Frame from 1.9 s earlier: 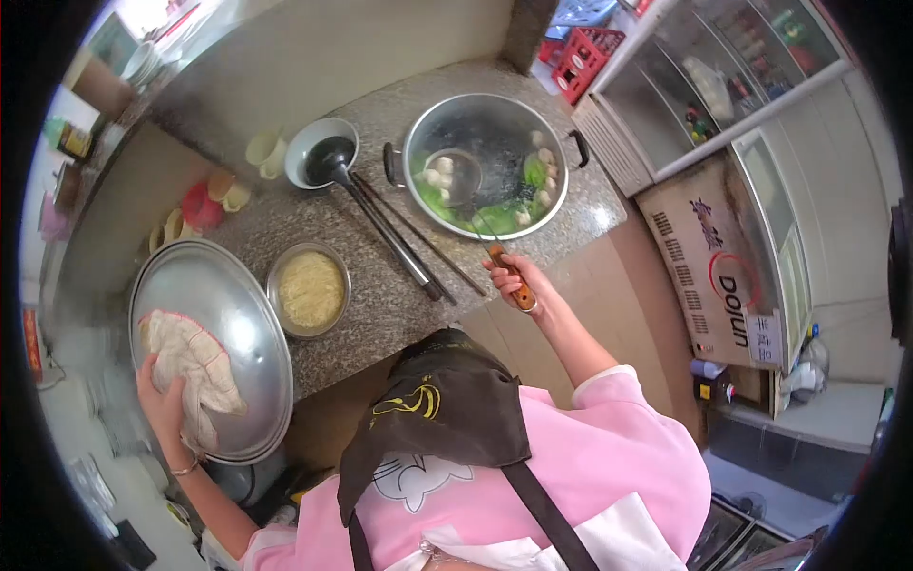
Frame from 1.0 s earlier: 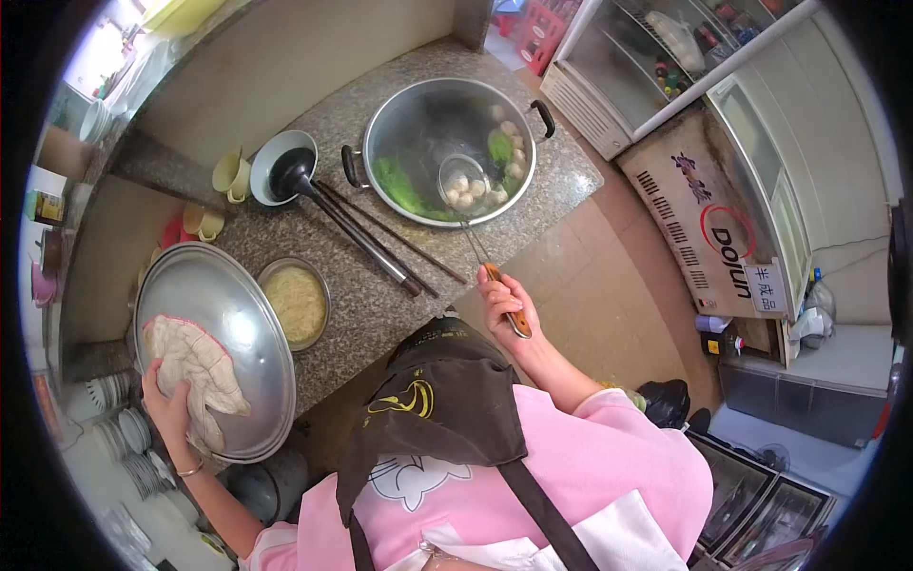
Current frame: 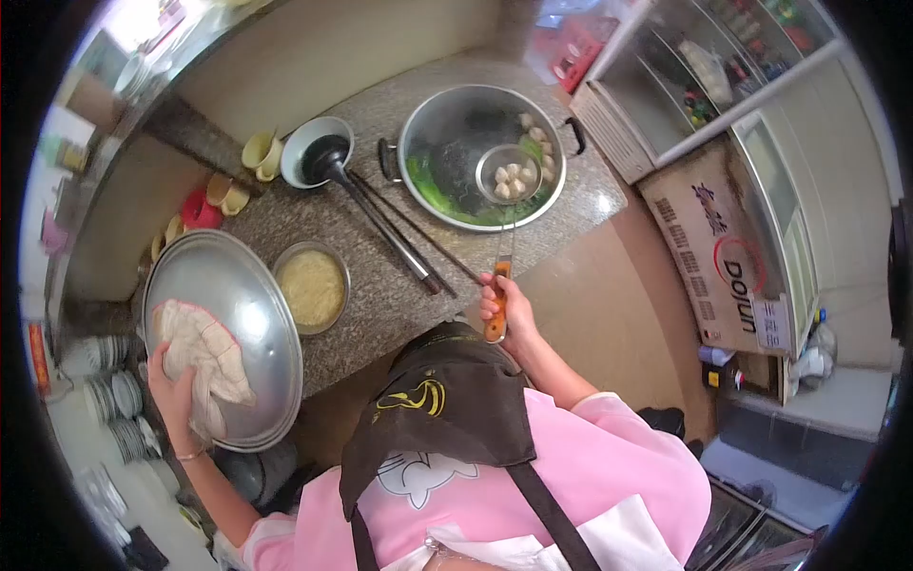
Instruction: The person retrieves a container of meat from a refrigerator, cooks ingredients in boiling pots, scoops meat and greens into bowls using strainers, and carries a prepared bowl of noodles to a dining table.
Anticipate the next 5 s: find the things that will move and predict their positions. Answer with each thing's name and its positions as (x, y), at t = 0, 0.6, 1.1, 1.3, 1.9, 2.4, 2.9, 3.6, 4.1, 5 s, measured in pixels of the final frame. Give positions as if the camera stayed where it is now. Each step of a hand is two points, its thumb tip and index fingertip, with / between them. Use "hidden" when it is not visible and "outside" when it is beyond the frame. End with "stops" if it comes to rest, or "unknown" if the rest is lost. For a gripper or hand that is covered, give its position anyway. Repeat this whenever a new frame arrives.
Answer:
wire strainer with wooden handle: (505, 228) (432, 216) (339, 275) (365, 228) (508, 185) (525, 161) (491, 137) (477, 143) (485, 166) (268, 324)
large metal pot lid: (222, 340) (207, 378) (210, 366) (216, 361) (223, 341) (233, 322) (235, 326) (228, 337) (210, 370) (217, 462)
beige cloth with pink edge: (203, 360) (197, 394) (202, 375) (206, 374) (207, 357) (214, 344) (218, 343) (214, 358) (203, 382) (213, 471)
scoop of pale meatballs: (512, 180) (408, 157) (317, 272) stops
scoop of pale meatballs: (541, 146) (541, 146) (541, 146) (541, 146) (541, 146) (541, 146) (495, 117) (468, 120) (469, 129) (216, 316)
left hand: (185, 372)/(166, 344) (183, 408)/(161, 387) (189, 387)/(171, 370) (191, 385)/(174, 364) (189, 373)/(173, 349) (193, 356)/(177, 331) (201, 359)/(183, 336) (196, 369)/(175, 349) (197, 397)/(170, 377) (208, 484)/(188, 473)
right hand: (500, 276)/(484, 277) (477, 284)/(462, 289) (409, 317)/(412, 300) (425, 295)/(429, 283) (542, 217)/(520, 213) (544, 182)/(528, 183) (499, 153)/(486, 162) (500, 178)/(484, 185) (518, 211)/(501, 222) (330, 352)/(327, 349)

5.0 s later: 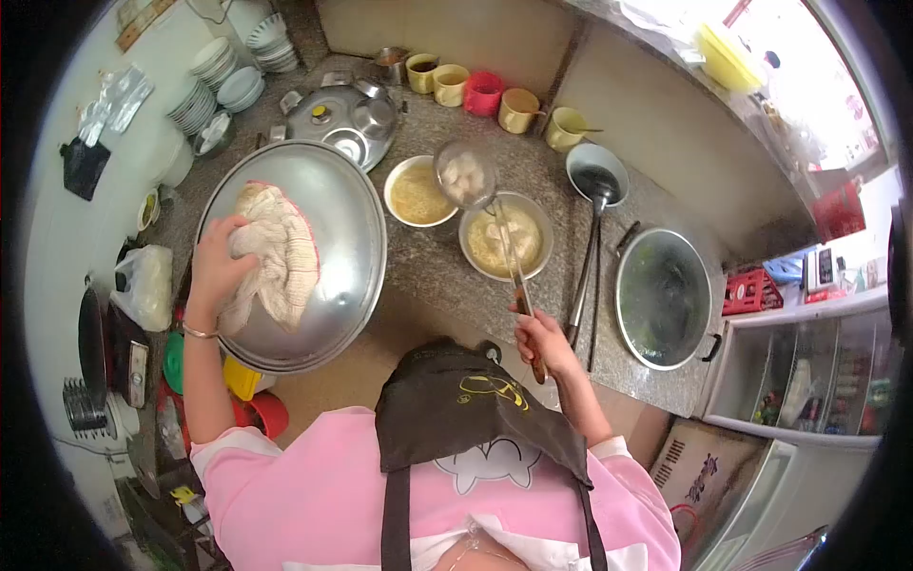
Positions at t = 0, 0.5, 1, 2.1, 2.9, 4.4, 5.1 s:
wire strainer with wooden handle: (496, 240) (547, 229) (683, 370) (681, 319) (673, 349) (668, 328) (716, 357)
large metal pot lid: (290, 257) (303, 256) (400, 246) (469, 262) (452, 255) (450, 242) (460, 240)
beige cloth with pink edge: (274, 257) (283, 257) (371, 239) (445, 263) (427, 256) (424, 241) (434, 235)
scoop of pale meatballs: (462, 176) (437, 190) stops
bunch of leafy greens: hidden hidden (660, 285) (688, 280) (679, 302) (670, 285) (722, 322)
left hand: (250, 258)/(243, 224) (259, 255)/(255, 219) (340, 234)/(350, 193) (421, 260)/(422, 217) (399, 254)/(402, 215) (399, 237)/(404, 199) (406, 229)/(417, 193)
right hand: (523, 319)/(512, 311) (527, 325)/(533, 311) (664, 405)/(660, 409) (678, 348)/(668, 346) (665, 365)/(657, 369) (674, 368)/(659, 363) (723, 388)/(715, 375)

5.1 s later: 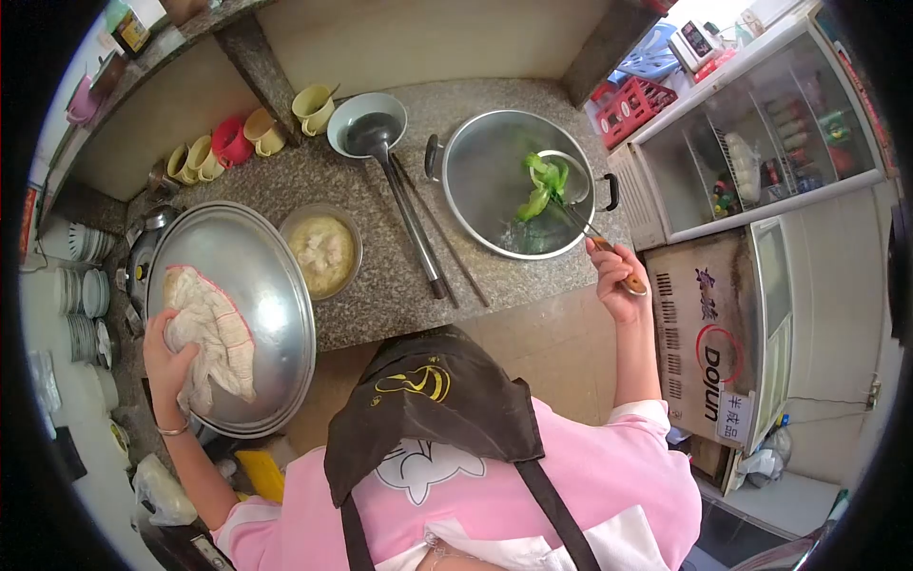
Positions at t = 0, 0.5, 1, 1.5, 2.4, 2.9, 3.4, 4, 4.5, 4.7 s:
wire strainer with wooden handle: (581, 218) (570, 217) (555, 217) (548, 215) (537, 199) (530, 198) (478, 206) (346, 273) (383, 228) (483, 186)
large metal pot lid: (231, 318) (218, 337) (209, 357) (206, 362) (200, 374) (197, 376) (194, 388) (194, 388) (201, 379) (209, 370)
beige cloth with pink edge: (210, 333) (201, 352) (196, 372) (191, 376) (189, 387) (186, 387) (185, 397) (185, 398) (191, 393) (195, 389)
bunch of leafy greens: (544, 184) (531, 183) (519, 179) (515, 178) (508, 164) (498, 161) (436, 144) (312, 248) (324, 244) (324, 244)
left hand: (188, 348)/(175, 317) (179, 366)/(165, 336) (176, 387)/(160, 360) (174, 392)/(157, 364) (173, 400)/(155, 375) (171, 401)/(153, 377) (171, 412)/(153, 389) (173, 415)/(156, 392) (174, 406)/(158, 384) (179, 402)/(162, 376)
right hand: (618, 245)/(594, 239) (619, 231)/(592, 222) (605, 225)/(575, 219) (599, 225)/(569, 219) (566, 237)/(549, 242) (561, 240)/(542, 246) (529, 255)/(501, 256) (412, 345)/(410, 316) (440, 317)/(433, 292) (503, 275)/(505, 249)

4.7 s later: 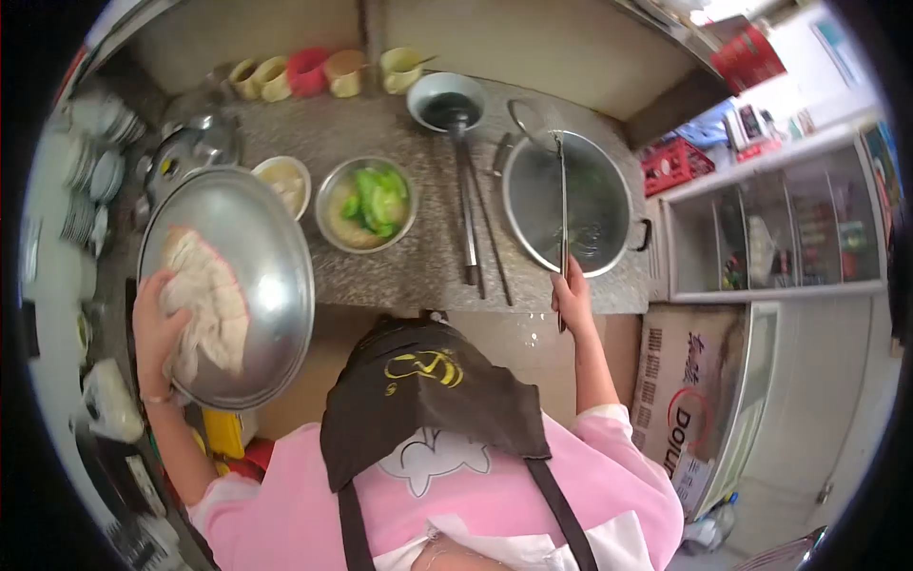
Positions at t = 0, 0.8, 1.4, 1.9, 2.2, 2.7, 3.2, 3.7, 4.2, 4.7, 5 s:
wire strainer with wooden handle: (561, 193) (613, 243) (586, 269) (610, 247) (627, 241) (638, 232) (630, 238) (617, 236) (543, 202) (317, 211) (310, 189)
large metal pot lid: (227, 287) (271, 274) (278, 265) (273, 262) (268, 263) (261, 266) (254, 269) (245, 270) (206, 303) (203, 305) (199, 307)
beige cloth with pink edge: (204, 303) (241, 290) (248, 279) (243, 276) (240, 276) (233, 279) (226, 281) (218, 282) (189, 318) stops
bunch of leafy greens: hidden (575, 219) (555, 225) (580, 196) (602, 187) (616, 177) (606, 183) (594, 186) (518, 129) (282, 179) (283, 174)
left hand: (180, 312)/(169, 277) (213, 300)/(203, 263) (216, 289)/(209, 253) (214, 284)/(205, 247) (211, 285)/(203, 249) (204, 289)/(195, 253) (197, 290)/(189, 256) (191, 292)/(182, 257) (168, 332)/(152, 305) (178, 328)/(164, 310) (179, 324)/(165, 307)
right hand: (556, 278)/(562, 255) (614, 270)/(614, 277) (611, 298)/(596, 302) (633, 297)/(613, 293) (638, 290)/(625, 286) (644, 285)/(637, 279) (651, 282)/(631, 272) (632, 284)/(614, 271) (555, 279)/(539, 264) (360, 260)/(355, 234) (360, 250)/(359, 222)

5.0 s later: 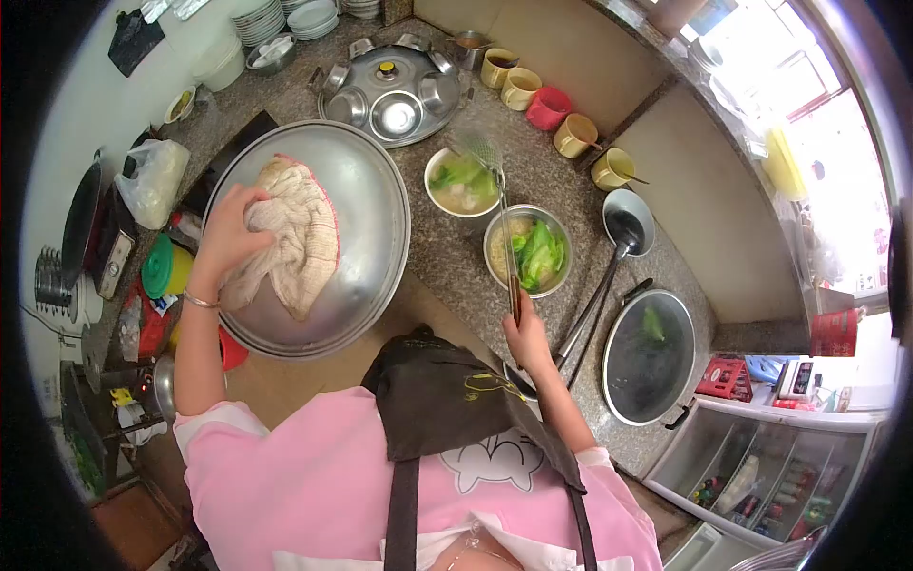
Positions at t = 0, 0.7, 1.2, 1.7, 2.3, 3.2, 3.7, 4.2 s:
wire strainer with wooden handle: (502, 221) (535, 228) (673, 408) (673, 390) (682, 401) (680, 397) (674, 381) (519, 238)
large metal pot lid: (305, 238) (328, 242) (380, 250) (419, 260) (405, 264) (369, 239) (338, 227) (329, 223)
beige cloth with pink edge: (290, 236) (304, 238) (349, 245) (384, 255) (374, 259) (339, 231) (316, 221) (306, 219)
small bunch of leafy greens: (652, 324) (652, 324) (652, 324) (652, 324) (664, 349) (673, 347) (676, 343) (465, 173)
left hand: (266, 235)/(262, 201) (274, 237)/(274, 194) (320, 231)/(328, 194) (354, 245)/(362, 205) (344, 251)/(348, 209) (314, 221)/(320, 184) (289, 214)/(291, 177) (282, 216)/(284, 181)
right hand: (509, 316)/(523, 288) (528, 341)/(543, 315) (634, 422)/(634, 421) (654, 389)/(650, 392) (657, 424)/(654, 423) (661, 431)/(657, 422) (651, 415)/(648, 406) (537, 329)/(546, 300)

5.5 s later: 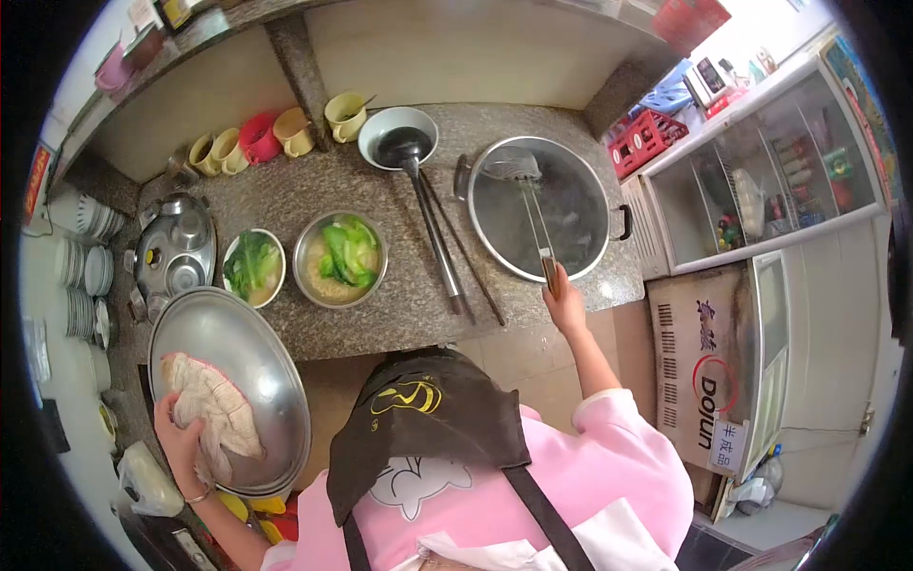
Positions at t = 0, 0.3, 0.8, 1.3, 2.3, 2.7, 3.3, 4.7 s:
wire strainer with wooden handle: (534, 214) (558, 218) (595, 214) (577, 240) (469, 249) (391, 275) (528, 230) (533, 246)
large metal pot lid: (230, 391) (246, 382) (259, 375) (232, 407) (211, 407) (211, 411) (233, 401) (275, 389)
beige cloth with pink edge: (211, 410) (227, 403) (237, 395) (217, 422) (197, 419) (199, 423) (216, 418) (253, 413)
single green leaf: hidden (530, 184) (551, 165) (538, 187) (433, 175) (349, 243) (345, 252) (345, 252)
left hand: (194, 422)/(177, 399) (206, 418)/(188, 394) (217, 414)/(197, 388) (203, 435)/(182, 414) (185, 431)/(167, 411) (185, 433)/(168, 413) (197, 432)/(180, 410) (233, 431)/(211, 407)
right hand: (547, 290)/(562, 264) (564, 260)/(562, 254) (615, 274)/(604, 265) (599, 284)/(584, 278) (496, 340)/(487, 323) (451, 365)/(451, 335) (546, 272)/(556, 247) (531, 251)/(533, 257)

